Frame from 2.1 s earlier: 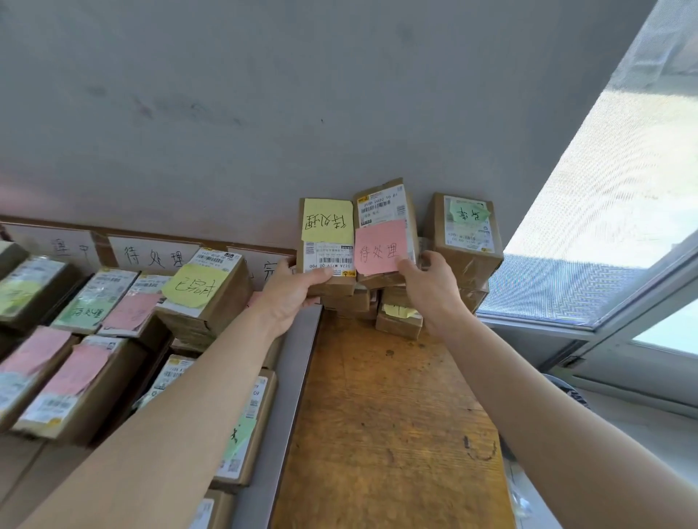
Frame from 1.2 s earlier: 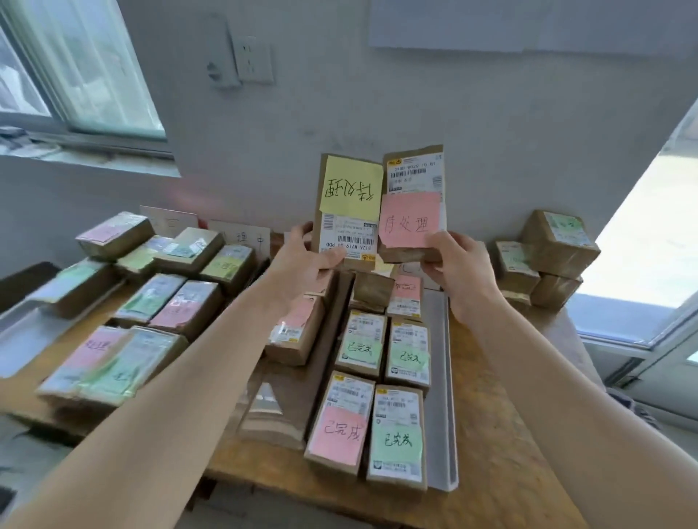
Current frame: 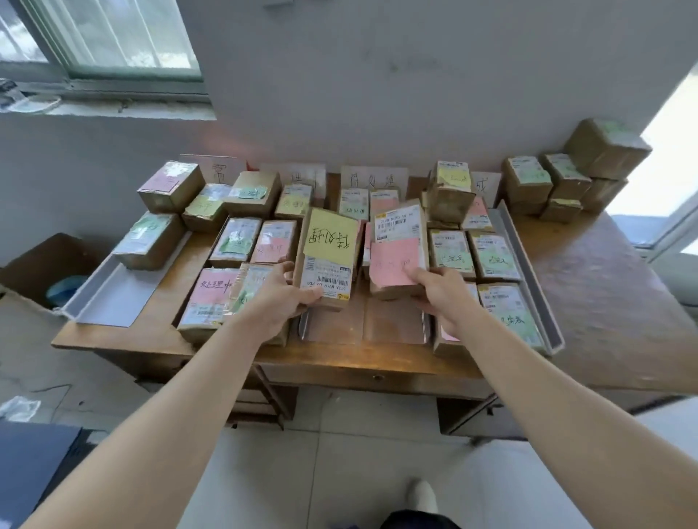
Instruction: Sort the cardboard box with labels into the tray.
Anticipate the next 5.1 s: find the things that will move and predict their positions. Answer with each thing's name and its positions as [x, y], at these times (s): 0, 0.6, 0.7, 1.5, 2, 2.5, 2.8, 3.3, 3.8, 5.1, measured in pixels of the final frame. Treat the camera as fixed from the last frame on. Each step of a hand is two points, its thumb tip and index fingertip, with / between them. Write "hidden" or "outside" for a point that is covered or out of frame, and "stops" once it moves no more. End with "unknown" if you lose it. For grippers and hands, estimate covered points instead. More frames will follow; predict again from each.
box with yellow 待处理 note: [328, 257] [339, 309] stops
box with pink 待处理 note: [397, 248] [388, 305] stops
left hand: [323, 292]/[305, 267] [338, 328]/[315, 315] [338, 328]/[313, 317] [410, 191]/[408, 170] [663, 73]/[667, 38] outside [659, 126]/[651, 115] [626, 147]/[610, 128] [635, 156]/[615, 133] [546, 179]/[529, 183]
right hand: [402, 266]/[419, 268] [399, 316]/[405, 321] [399, 317]/[405, 322] [458, 197]/[458, 183] [691, 96]/outside outside outside [645, 132]/[644, 144] [644, 125]/[635, 139] [648, 131]/[644, 136]

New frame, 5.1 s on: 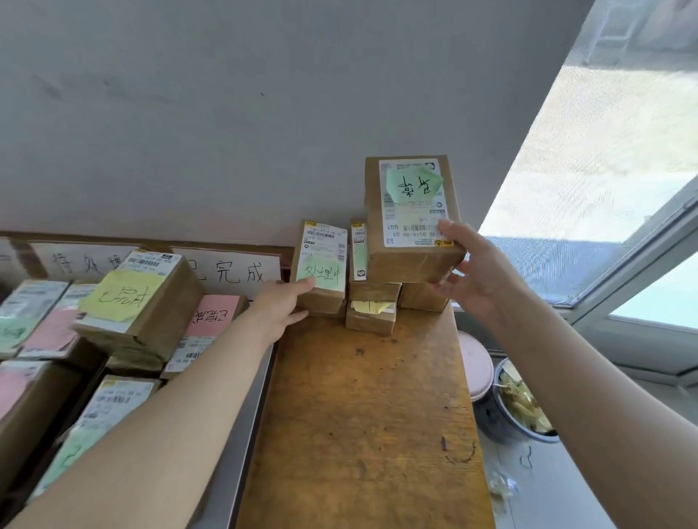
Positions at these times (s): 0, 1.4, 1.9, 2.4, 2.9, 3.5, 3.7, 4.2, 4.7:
large box with green 异常 note: [412, 216] outside outside outside outside outside outside outside outside
box with green 处理中 note: [321, 265] outside outside hidden hidden outside outside outside outside
left hand: [314, 282]/[304, 281] outside outside outside unknown
right hand: [434, 226]/[435, 231] outside outside outside outside outside outside outside outside

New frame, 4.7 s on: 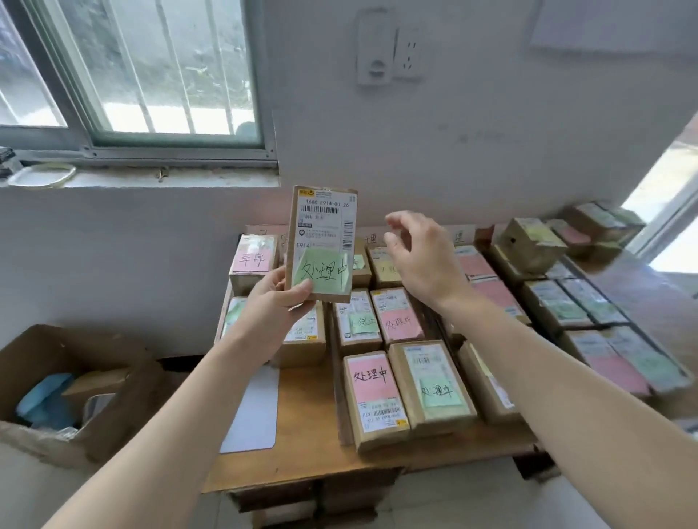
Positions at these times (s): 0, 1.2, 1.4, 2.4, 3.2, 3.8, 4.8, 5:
box with green 处理中 note: [323, 243] [359, 304] [364, 307] [349, 302] stops
left hand: [310, 287]/[311, 270] [370, 319]/[362, 317] [365, 315]/[356, 315] [581, 173]/[577, 151] outside outside [616, 222]/[590, 218] [619, 224]/[601, 224]
right hand: [388, 230]/[386, 212] [507, 221]/[493, 209] [505, 225]/[494, 215] [614, 181]/[609, 162] outside outside [632, 221]/[622, 226] [632, 222]/[617, 223]

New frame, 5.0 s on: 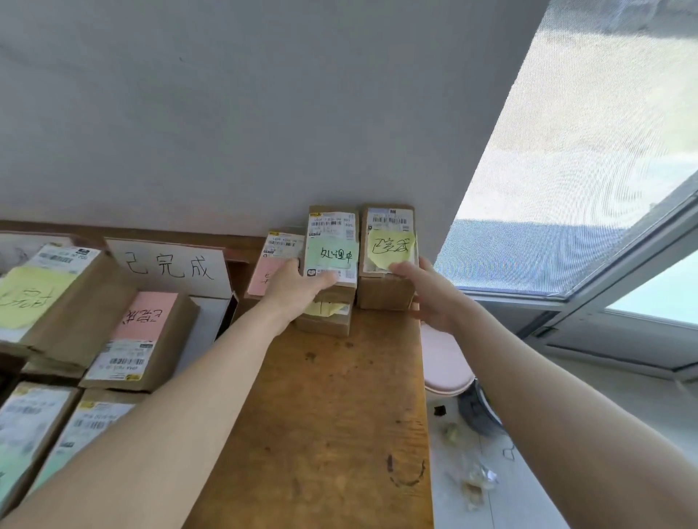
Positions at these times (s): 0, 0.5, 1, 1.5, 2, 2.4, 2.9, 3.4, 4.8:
second box with green 处理中 note: [332, 252] [329, 247] [121, 242] hidden hidden hidden hidden hidden outside
box with yellow 已完成 note: [388, 254] [395, 242] [290, 219] outside outside outside hidden outside outside
left hand: [337, 273]/[327, 262] [336, 281]/[319, 258] [179, 321]/[150, 256] unknown
right hand: [387, 268]/[395, 258] [405, 272]/[412, 244] [272, 271]/[324, 226] outside outside outside unknown

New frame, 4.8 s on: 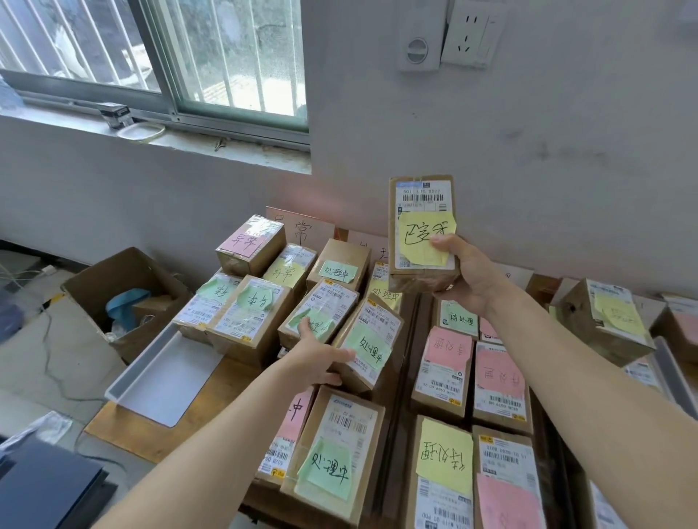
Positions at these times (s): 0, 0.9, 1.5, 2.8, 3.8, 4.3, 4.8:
second box with green 处理中 note: [368, 341] [347, 341] stops
box with yellow 已完成 note: [423, 231] [461, 231] [617, 326] outside [651, 334] [644, 337] [636, 341]
left hand: [358, 356]/[312, 315] [387, 288]/[381, 260] [553, 309]/[562, 272] outside outside outside outside
right hand: [426, 240]/[421, 238] [471, 250]/[467, 238] [627, 367]/[631, 341] outside outside/[687, 337] outside outside

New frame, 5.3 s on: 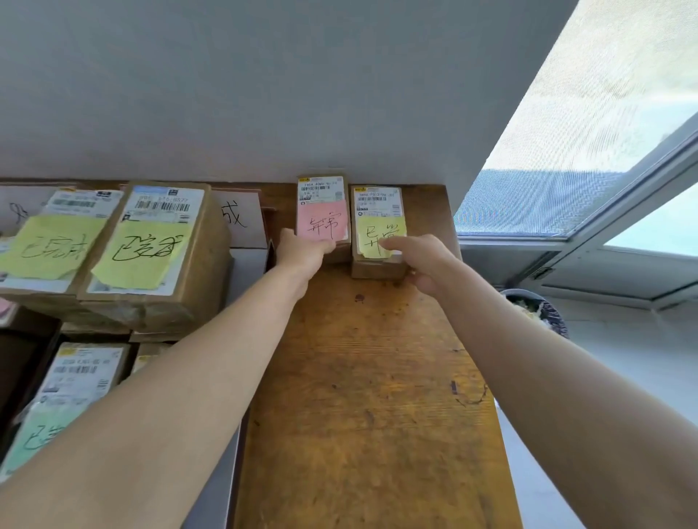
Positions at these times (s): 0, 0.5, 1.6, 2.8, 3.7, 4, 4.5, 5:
small box with pink 异常 note: [323, 216] [339, 206] hidden hidden hidden outside outside outside
small box with yellow 异常 note: [378, 229] [413, 235] hidden hidden hidden outside outside outside
left hand: [330, 242]/[302, 230] [323, 225]/[299, 221] unknown
right hand: [375, 243]/[393, 242] [415, 269]/[420, 258] unknown

